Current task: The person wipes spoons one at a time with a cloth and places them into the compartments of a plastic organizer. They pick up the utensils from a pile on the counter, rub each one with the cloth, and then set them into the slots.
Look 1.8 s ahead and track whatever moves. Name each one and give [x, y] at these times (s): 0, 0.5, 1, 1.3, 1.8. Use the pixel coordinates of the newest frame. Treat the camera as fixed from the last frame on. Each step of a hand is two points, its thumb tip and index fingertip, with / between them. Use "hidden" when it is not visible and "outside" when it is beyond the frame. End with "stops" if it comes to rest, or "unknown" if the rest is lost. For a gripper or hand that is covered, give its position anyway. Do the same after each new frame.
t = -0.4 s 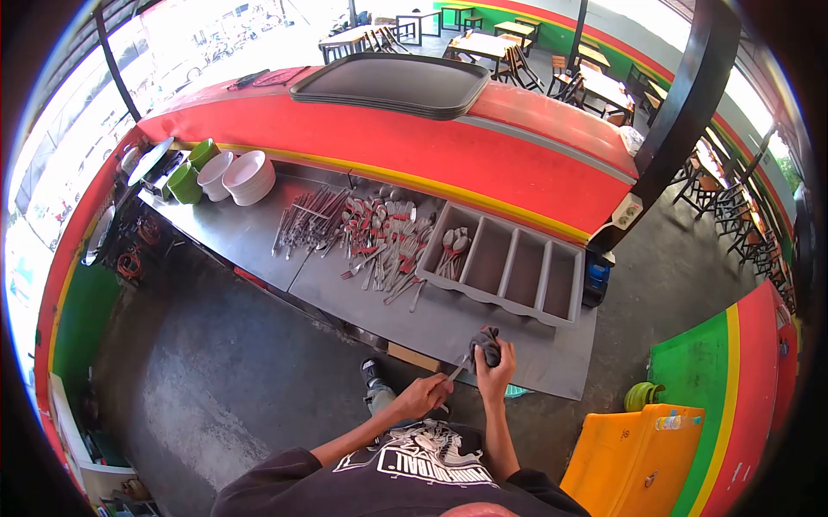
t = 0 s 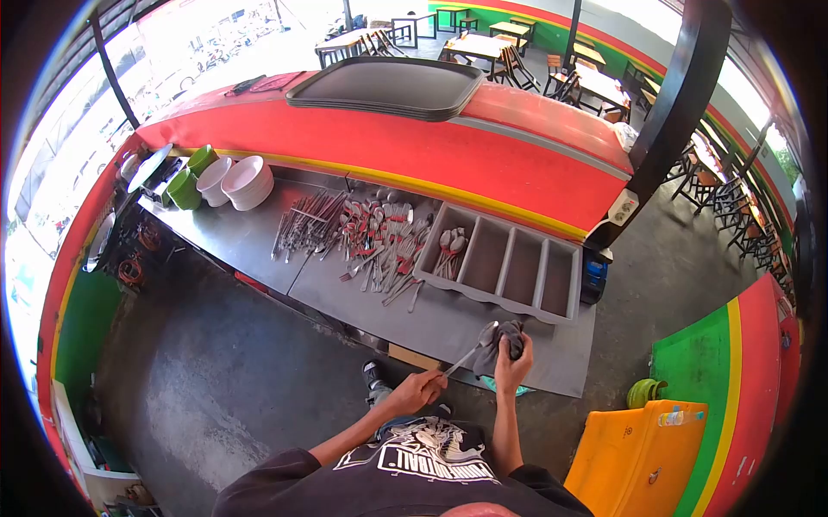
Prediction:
metal spoon: [466, 357] [469, 340] [474, 342] [478, 349] [477, 352]
dark gray cloth: [502, 345] [468, 354] [470, 354] [486, 351] [494, 350]
right hand: [507, 337]/[517, 333] [467, 360]/[474, 347] [466, 357]/[475, 346] [487, 345]/[495, 339] [499, 342]/[505, 339]

